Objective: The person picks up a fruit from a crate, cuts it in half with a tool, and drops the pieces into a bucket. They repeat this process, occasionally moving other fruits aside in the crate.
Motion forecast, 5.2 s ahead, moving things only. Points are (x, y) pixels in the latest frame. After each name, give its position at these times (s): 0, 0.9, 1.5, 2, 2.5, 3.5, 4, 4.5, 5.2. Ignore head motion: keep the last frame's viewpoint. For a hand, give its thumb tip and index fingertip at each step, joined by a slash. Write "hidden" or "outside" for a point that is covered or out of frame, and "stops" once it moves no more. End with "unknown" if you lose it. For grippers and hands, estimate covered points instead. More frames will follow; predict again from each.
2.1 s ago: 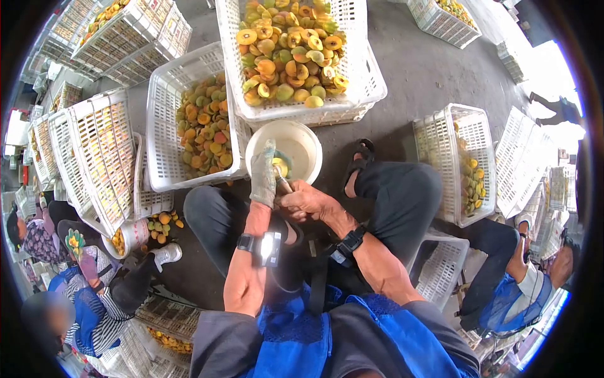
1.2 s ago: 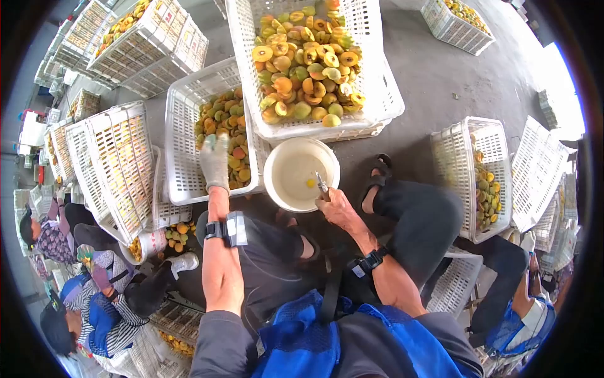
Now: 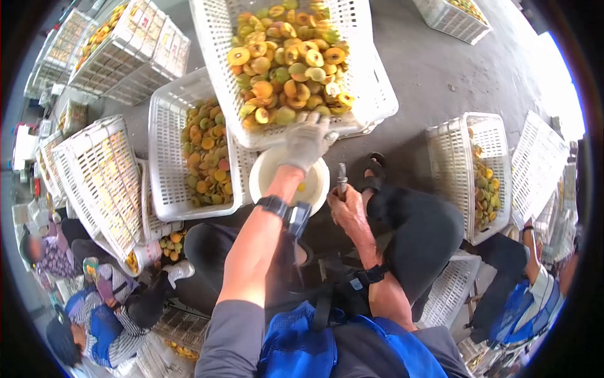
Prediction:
metal pitting knife: (342, 181) (298, 175) (290, 202) (307, 192) (332, 172) (303, 188) (287, 205) (283, 211) (300, 204)
yellow-green peach half: hidden (290, 162) (289, 182) hidden hidden hidden hidden hidden hidden
yellow-green peach half: (285, 115) (285, 115) (285, 115) (285, 115) (290, 121) (284, 188) (278, 196) (276, 196) (240, 185)
left hand: (334, 134)/(323, 118) (272, 148)/(283, 152) (273, 159)/(284, 170) (223, 136)/(213, 130) (292, 130)/(289, 113) (269, 176)/(278, 171) (259, 179)/(272, 180) (261, 171)/(278, 183) (220, 165)/(239, 170)
right hand: (330, 194)/(333, 196) (309, 192)/(312, 185) (288, 224)/(290, 227) (307, 206)/(312, 207) (321, 186)/(323, 194) (292, 194)/(290, 199) (296, 217)/(298, 209) (283, 226)/(291, 230) (295, 220)/(303, 226)

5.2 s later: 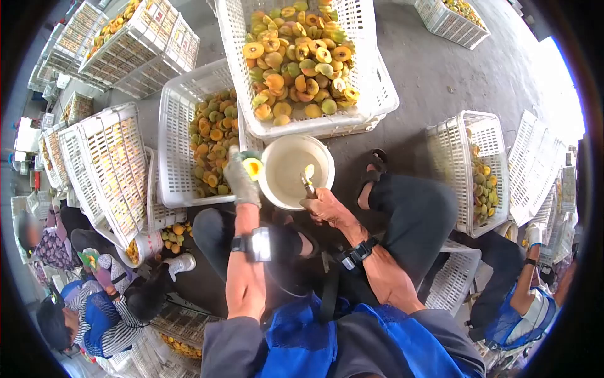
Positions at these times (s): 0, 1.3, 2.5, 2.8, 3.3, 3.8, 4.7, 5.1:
metal pitting knife: (309, 187) (335, 135) (297, 186) (293, 188) (292, 190) (291, 194) (319, 177) (321, 175)
yellow peach half: hidden (300, 122) (288, 174) (286, 177) (285, 175) (286, 178) hidden hidden
left hand: (233, 148)/(251, 154) (294, 123)/(292, 115) (271, 156)/(286, 164) (276, 157)/(287, 167) (271, 153)/(285, 163) (279, 156)/(286, 169) (296, 116)/(286, 113) (289, 105)/(283, 117)
right hand: (303, 202)/(311, 209) (326, 147)/(322, 153) (305, 196)/(307, 192) (297, 199)/(301, 201) (296, 198)/(297, 195) (288, 209)/(285, 207) (317, 189)/(324, 191) (320, 186)/(324, 191)

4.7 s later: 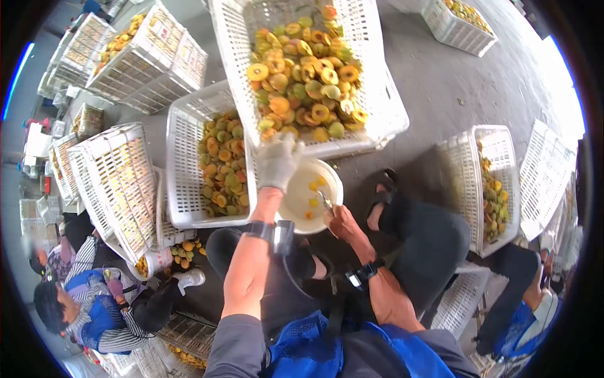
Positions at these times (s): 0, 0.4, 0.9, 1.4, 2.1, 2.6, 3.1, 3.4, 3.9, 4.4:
metal pitting knife: (327, 202) (328, 201) (305, 188) (303, 202) (310, 217) (318, 207) (322, 209) (325, 209) (325, 179) (299, 185)
yellow peach half: hidden hidden (295, 180) (296, 190) (278, 183) (216, 183) hidden hidden hidden hidden
yellow peach half: hidden hidden hidden hidden hidden hidden hidden hidden (266, 136) (290, 174)
left hand: (302, 144)/(291, 140) (295, 131)/(289, 143) (278, 157)/(294, 168) (284, 169)/(297, 178) (265, 164)/(279, 172) (199, 168)/(218, 171) (271, 123)/(260, 111) (292, 113)/(283, 96) (249, 122)/(265, 119) (269, 162)/(285, 166)
right hand: (324, 215)/(331, 217) (327, 212)/(332, 217) (314, 203)/(318, 194) (307, 210)/(311, 210) (310, 233)/(312, 237) (315, 225)/(320, 229) (322, 218)/(325, 219) (326, 218)/(329, 217) (325, 193)/(332, 192) (309, 196)/(312, 193)

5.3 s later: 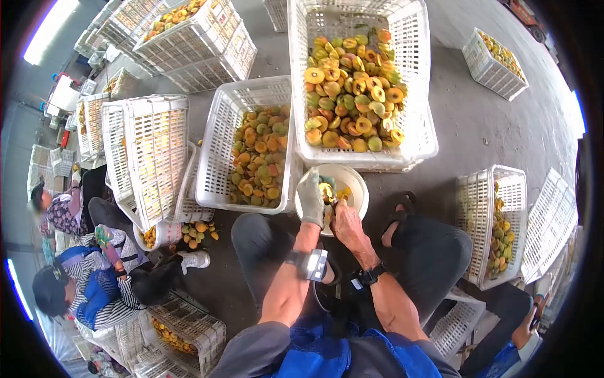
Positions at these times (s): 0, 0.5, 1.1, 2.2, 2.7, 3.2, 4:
metal pitting knife: (333, 200) (330, 209) (335, 217) (341, 214) (348, 210) (375, 176) (349, 198)
yellow peach half: (326, 192) (327, 195) (293, 178) hidden hidden hidden hidden
orange-yellow peach half: hidden hidden hidden hidden hidden (344, 160) (335, 198)
left hand: (313, 171)/(326, 177) (317, 171)/(331, 179) (284, 150)/(297, 165) (329, 133)/(327, 118) (325, 124)/(329, 114) (340, 154)/(340, 143) (328, 182)/(339, 182)
right hand: (336, 215)/(339, 210) (324, 218)/(326, 222) (335, 228)/(336, 230) (344, 225)/(343, 225) (349, 219)/(350, 221) (363, 184)/(359, 188) (341, 208)/(346, 214)

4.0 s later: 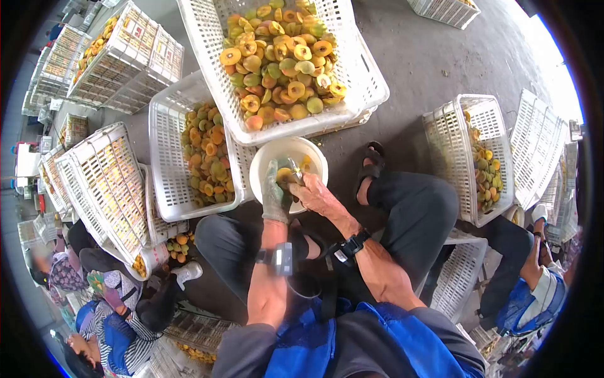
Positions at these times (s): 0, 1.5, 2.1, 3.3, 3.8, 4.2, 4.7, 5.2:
metal pitting knife: (296, 173) (294, 195) (307, 177) (312, 163) (295, 173) (285, 198) (284, 204) (298, 202)
orange-yellow peach half: (284, 176) (224, 169) hidden hidden hidden hidden hidden hidden
red-blushed peach half: (254, 123) (254, 123) hidden (289, 173) (283, 184) (273, 194) (276, 193) (233, 171)
left hand: (272, 162)/(284, 158) (215, 153)/(219, 153) (266, 119)/(260, 105) (290, 181)/(288, 161) (268, 169)/(274, 162) (257, 170)/(269, 170) (259, 168)/(277, 173) (221, 152)/(232, 155)
right hand: (291, 186)/(299, 190) (294, 212)/(295, 214) (304, 192)/(306, 199) (301, 170)/(294, 171) (285, 186)/(287, 192) (293, 208)/(298, 207) (288, 212)/(294, 213) (295, 213)/(300, 214)

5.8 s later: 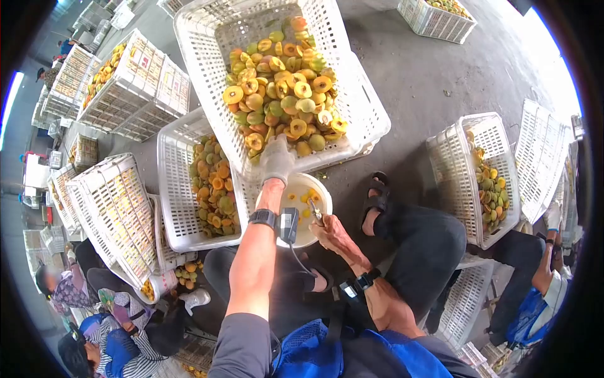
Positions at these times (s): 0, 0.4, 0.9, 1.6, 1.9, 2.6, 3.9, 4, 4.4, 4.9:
metal pitting knife: (315, 212) (323, 183) (300, 211) (295, 234) (291, 239) (308, 220) (301, 211) (297, 217) (290, 226) (287, 226)
yellow peach half: hidden (287, 165) (290, 211) (287, 223) (285, 226) hidden hidden hidden hidden hidden
orange-yellow peach half: hidden hidden (269, 156) (269, 156) (269, 156) hidden (288, 218) (282, 222) (269, 215) (274, 220)
left hand: (293, 151)/(284, 138) (287, 166)/(282, 157) (271, 198)/(285, 195) (273, 204)/(288, 212) (270, 203)/(283, 216) (276, 158)/(269, 151) (276, 207)/(287, 205) (266, 206)/(278, 201) (248, 201)/(269, 196) (255, 202)/(277, 205)
right hand: (315, 227)/(318, 228) (313, 196)/(313, 200) (300, 219)/(304, 214) (294, 245)/(295, 242) (292, 256)/(292, 256) (307, 233)/(313, 233) (299, 226)/(304, 221) (300, 229)/(305, 224) (296, 234)/(299, 231) (291, 237)/(295, 236)

